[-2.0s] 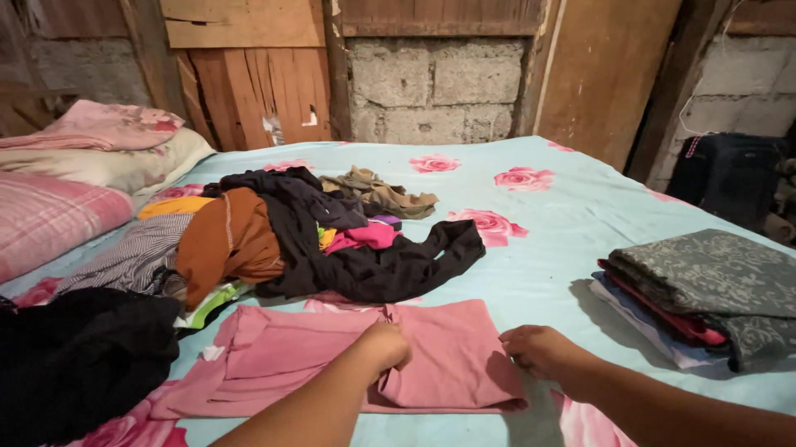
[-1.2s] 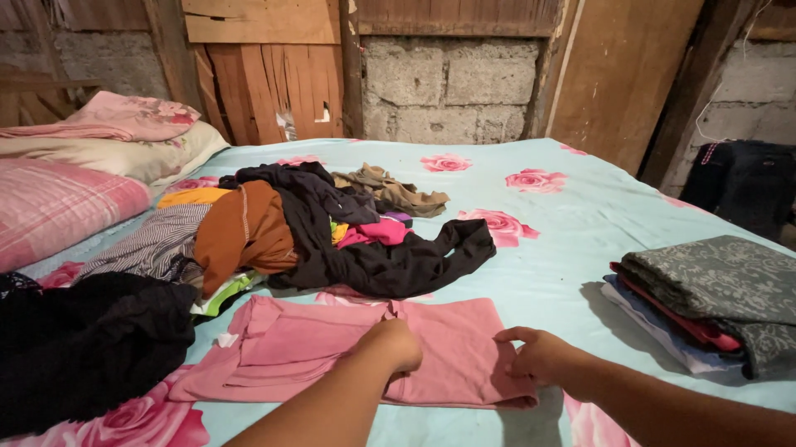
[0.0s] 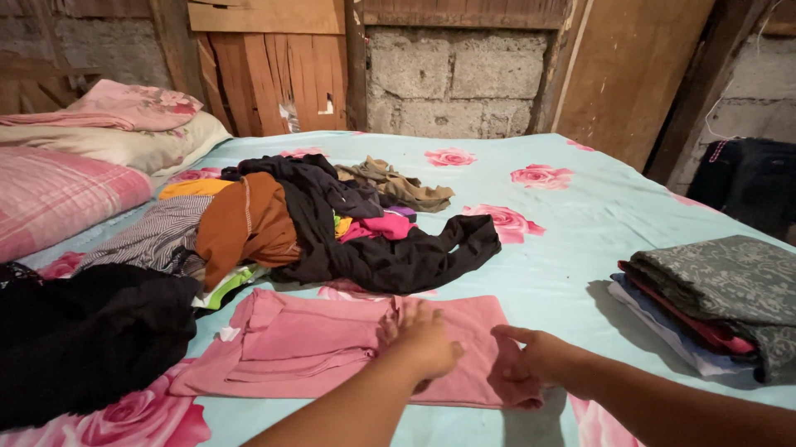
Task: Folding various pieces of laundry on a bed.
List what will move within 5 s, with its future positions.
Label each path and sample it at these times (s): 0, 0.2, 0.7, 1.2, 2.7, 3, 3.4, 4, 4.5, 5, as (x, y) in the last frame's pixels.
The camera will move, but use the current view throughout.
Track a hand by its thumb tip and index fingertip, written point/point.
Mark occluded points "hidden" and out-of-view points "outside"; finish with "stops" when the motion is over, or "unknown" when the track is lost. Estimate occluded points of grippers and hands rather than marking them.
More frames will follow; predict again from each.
left hand: (460, 349)/(433, 310) (484, 350)/(464, 318) (464, 348)/(423, 318) (462, 353)/(422, 318) (460, 359)/(421, 321) (461, 358)/(421, 321) (457, 338)/(435, 322) (511, 316)/(502, 301) (476, 324)/(466, 305) (458, 327)/(434, 303)
right hand: (511, 372)/(496, 335) (507, 373)/(493, 336) (518, 395)/(492, 362) (488, 359)/(493, 334) (463, 360)/(467, 325) (457, 339)/(471, 317) (467, 335)/(478, 309) (480, 349)/(486, 306) (486, 329)/(489, 306) (482, 329)/(492, 306)

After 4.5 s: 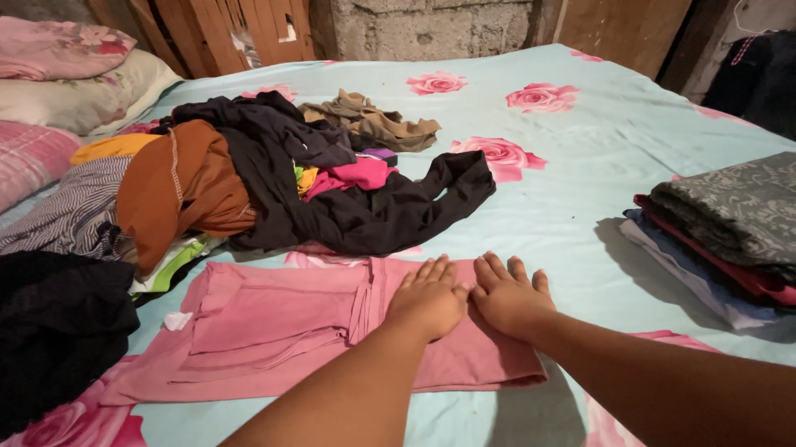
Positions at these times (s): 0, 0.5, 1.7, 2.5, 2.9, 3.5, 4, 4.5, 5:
left hand: (463, 285)/(452, 262) (442, 290)/(415, 262) (439, 307)/(392, 269) (441, 334)/(419, 291) (451, 359)/(433, 306) (434, 362)/(423, 311) (526, 310)/(511, 290) (514, 339)/(489, 298) (439, 346)/(413, 299)
right hand: (476, 288)/(479, 260) (471, 290)/(482, 260) (474, 299)/(475, 275) (464, 327)/(461, 294) (463, 353)/(451, 307) (475, 363)/(454, 337) (506, 361)/(493, 344) (497, 376)/(481, 317) (476, 349)/(478, 303)

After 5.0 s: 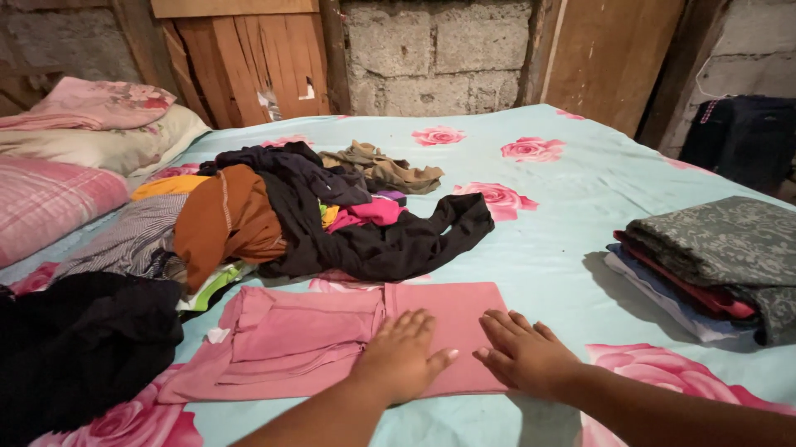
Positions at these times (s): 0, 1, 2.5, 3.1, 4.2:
left hand: (452, 352)/(428, 315) (398, 345)/(391, 315) stops
right hand: (484, 359)/(484, 320) (438, 368)/(436, 340) (517, 375)/(523, 371) (519, 378)/(507, 362) (523, 378)/(507, 358)

